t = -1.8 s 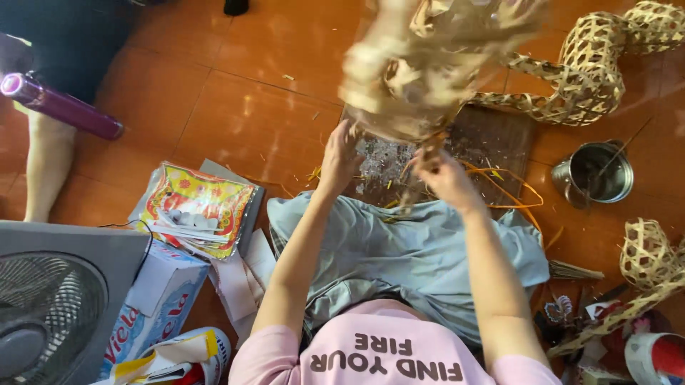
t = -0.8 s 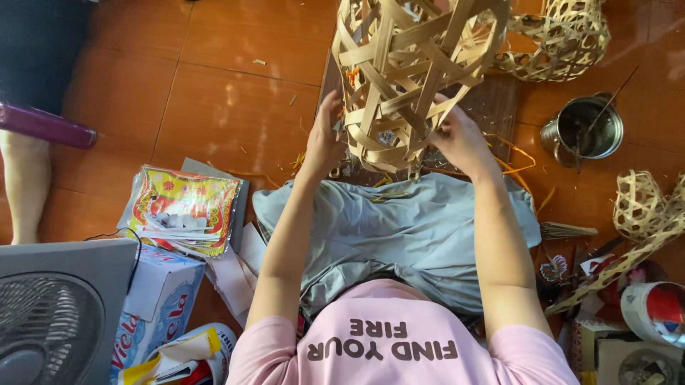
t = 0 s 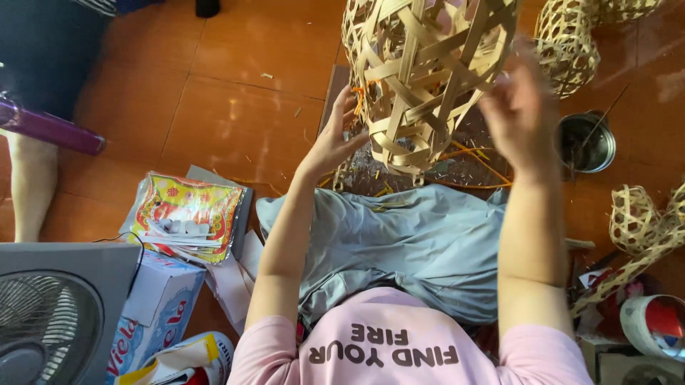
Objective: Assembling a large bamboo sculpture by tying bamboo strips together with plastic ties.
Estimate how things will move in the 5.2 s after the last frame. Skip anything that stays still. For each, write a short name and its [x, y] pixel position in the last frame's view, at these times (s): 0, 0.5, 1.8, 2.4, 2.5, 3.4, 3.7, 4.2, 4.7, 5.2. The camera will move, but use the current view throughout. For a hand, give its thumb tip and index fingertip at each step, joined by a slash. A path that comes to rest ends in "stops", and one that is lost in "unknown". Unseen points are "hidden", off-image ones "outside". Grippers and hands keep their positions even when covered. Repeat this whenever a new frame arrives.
woven bamboo horse frame with orange ties: [423, 64] [432, 85] [369, 81] [372, 92] [372, 92] [402, 117] [382, 85] [348, 65] stops
orange plastic tie: hidden hidden hidden hidden hidden hidden hidden hidden [315, 165] [365, 189]
left hand: [368, 135]/[350, 87] [369, 127]/[352, 84] [372, 121]/[367, 114] [380, 109]/[390, 125] [381, 110]/[388, 128] [383, 120]/[399, 127] [384, 119]/[396, 129] [311, 168]/[315, 165] [317, 171]/[315, 166] [366, 209]/[372, 204]
right hand: [481, 88]/[495, 55] [487, 84]/[533, 2] [379, 166]/[386, 159] [383, 168]/[386, 153] [384, 169]/[386, 152] [408, 195]/[408, 190] [416, 185]/[420, 169] [409, 201]/[412, 193] [378, 233]/[382, 217] [354, 200]/[357, 180]

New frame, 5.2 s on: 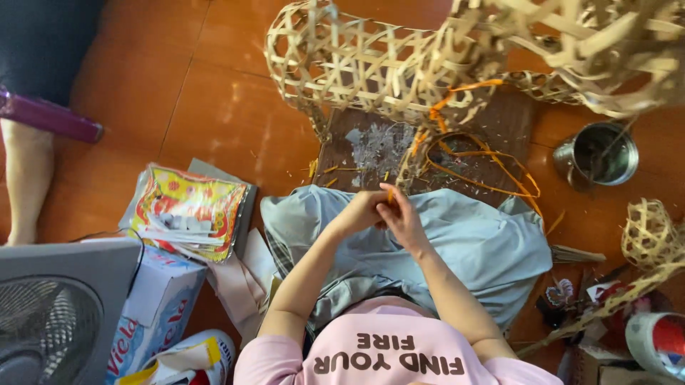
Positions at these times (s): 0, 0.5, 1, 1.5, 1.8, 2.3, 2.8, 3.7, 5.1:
woven bamboo horse frame with orange ties: [412, 70] [412, 70] [416, 79] [413, 92] [410, 92] [413, 95] [413, 94] [407, 95] [403, 118]
orange plastic tie: [391, 196] [440, 205] [447, 160] [447, 158] [450, 156] [449, 150] [451, 135] [448, 138] [447, 154]
left hand: [389, 216]/[396, 211] [403, 143]/[405, 123] [424, 124]/[421, 143] [432, 132]/[431, 145] [429, 133]/[424, 148] [422, 138]/[429, 147] [420, 136]/[431, 143] [422, 141]/[422, 139] [435, 178]/[444, 164]
right hand: [380, 207]/[383, 186] [448, 182]/[452, 186] [454, 173]/[460, 180] [447, 174]/[455, 184] [451, 173]/[458, 183] [442, 163]/[451, 174] [452, 139]/[460, 149] [445, 141]/[436, 145] [441, 177]/[445, 170]

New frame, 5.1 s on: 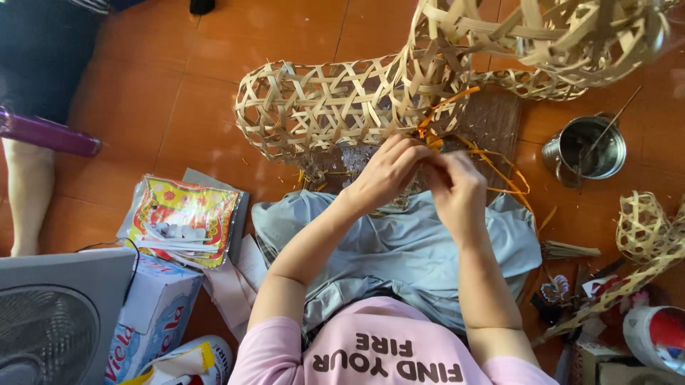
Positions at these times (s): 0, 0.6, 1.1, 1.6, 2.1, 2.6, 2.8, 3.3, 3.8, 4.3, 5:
woven bamboo horse frame with orange ties: [380, 98] [377, 98] [374, 100] [380, 94] [376, 100] [387, 63] [389, 57] [390, 56] [386, 62] [385, 63] [384, 73]
orange plastic tie: [432, 143] [396, 181] [412, 191] [407, 178] [386, 192] [391, 155] [395, 148] [485, 98] [466, 82] [420, 101] [431, 104]
left hand: [422, 167]/[429, 153] [421, 166]/[416, 162] [420, 162]/[423, 152] [408, 162]/[419, 149] [423, 167]/[422, 159] [417, 120]/[416, 110] [420, 106]/[419, 95] [423, 109]/[424, 98] [418, 99]/[419, 90] [409, 106]/[403, 97] [409, 139]/[404, 133]
right hand: [428, 166]/[431, 159] [430, 164]/[429, 157] [432, 153]/[422, 137] [443, 148]/[450, 150] [448, 143]/[451, 147] [437, 115]/[435, 107] [443, 103]/[439, 92] [456, 107]/[440, 100] [426, 110]/[426, 102] [420, 111]/[419, 106] [451, 99]/[463, 103]

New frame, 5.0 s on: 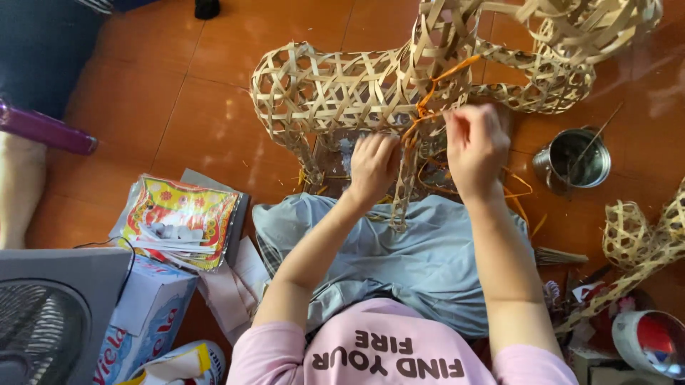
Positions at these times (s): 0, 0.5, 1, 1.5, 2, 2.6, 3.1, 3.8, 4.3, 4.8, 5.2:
woven bamboo horse frame with orange ties: [380, 88] [383, 74] [384, 81] [384, 67] [392, 110] [408, 109] [425, 104] [402, 77] [402, 77] [416, 57] [474, 40]
orange plastic tie: [426, 118] [435, 177] [429, 177] [413, 128] [405, 156] [432, 148] [447, 156] [438, 198] [433, 222] stops
red-handled scissors: hidden hidden hidden hidden hidden [533, 346] [469, 215] [527, 236] [501, 370] stops
left hand: [404, 151]/[399, 145] [404, 183]/[394, 167] [390, 179]/[383, 167] [406, 153]/[399, 147] [413, 157]/[409, 159] [420, 164]/[412, 167] [417, 174]/[408, 172] [412, 203]/[410, 168] [402, 161]/[396, 140] [391, 181]/[388, 155] [389, 176]/[389, 165]
right hand: [445, 114]/[456, 117] [430, 210]/[425, 209] [418, 232]/[415, 234] [526, 275]/[526, 286] [491, 356]/[508, 362] [518, 336]/[524, 332] [470, 232]/[458, 218] [519, 222]/[529, 214] [537, 342]/[541, 345] outside [630, 96]/outside

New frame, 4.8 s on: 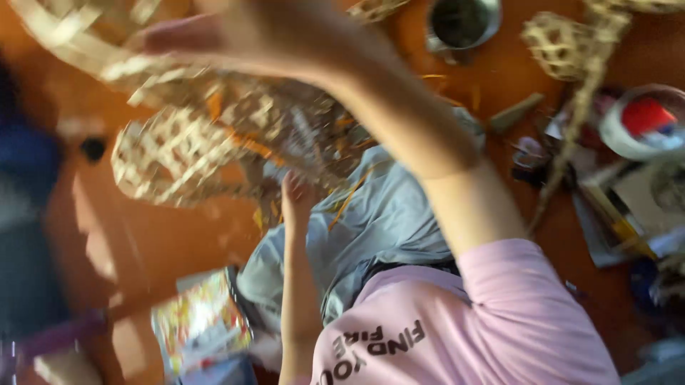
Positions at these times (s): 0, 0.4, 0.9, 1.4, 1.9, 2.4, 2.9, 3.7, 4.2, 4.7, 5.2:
woven bamboo horse frame with orange ties: [203, 118] [225, 73] [462, 37] outside [626, 49] stops
plain woven bamboo horse frame: [375, 9] [375, 9] [375, 9] [375, 9] [375, 9] outside [297, 54] [262, 234] [238, 237] [217, 235] [251, 230]
thin loose bamboo strip: hidden hidden hidden hidden hidden hidden hidden [315, 217] [349, 137] [566, 130] [500, 121]
left hand: [313, 187]/[293, 170] [303, 191]/[294, 183] [328, 138]/[314, 121] [352, 217]/[335, 198] [364, 212]/[325, 202] [375, 208]/[333, 198] [376, 200]/[339, 192] [286, 278]/[262, 262] [275, 276]/[250, 270] [284, 251]/[244, 258] [299, 316]/[235, 295]
right hand: [152, 49]/[167, 24] [341, 44]/outside [555, 124]/[541, 117] outside/[656, 44] [476, 25]/[472, 29] outside [429, 94]/[398, 96] [366, 174]/[365, 168] [423, 86]/[427, 93] [612, 105]/[656, 89] [398, 134]/[397, 92]

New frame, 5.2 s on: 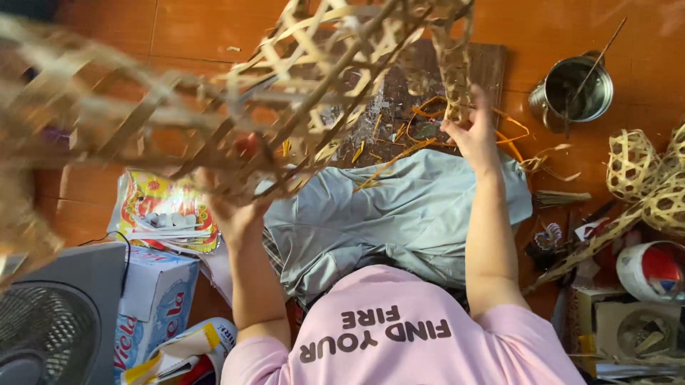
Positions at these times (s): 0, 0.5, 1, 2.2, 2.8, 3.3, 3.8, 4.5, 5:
plain woven bamboo horse frame: [268, 107] [267, 132] [368, 34] [319, 29] [381, 46] [362, 67] [354, 84] [337, 95] [336, 102]
left hand: [269, 193]/[223, 141] [221, 226]/[181, 165] [310, 109]/[245, 56] [270, 82]/[221, 9] [350, 83]/[316, 47] [339, 121]/[327, 78] [336, 102]/[331, 80] [317, 128]/[314, 90] [361, 159]/[319, 106]
right hand: [443, 124]/[470, 86] [465, 96]/[484, 72] [415, 73]/[411, 56] [394, 71]/[400, 54] [452, 63]/[448, 49] [421, 121]/[363, 103] [397, 80]/outside [401, 86]/[334, 26] [403, 109]/[412, 92]

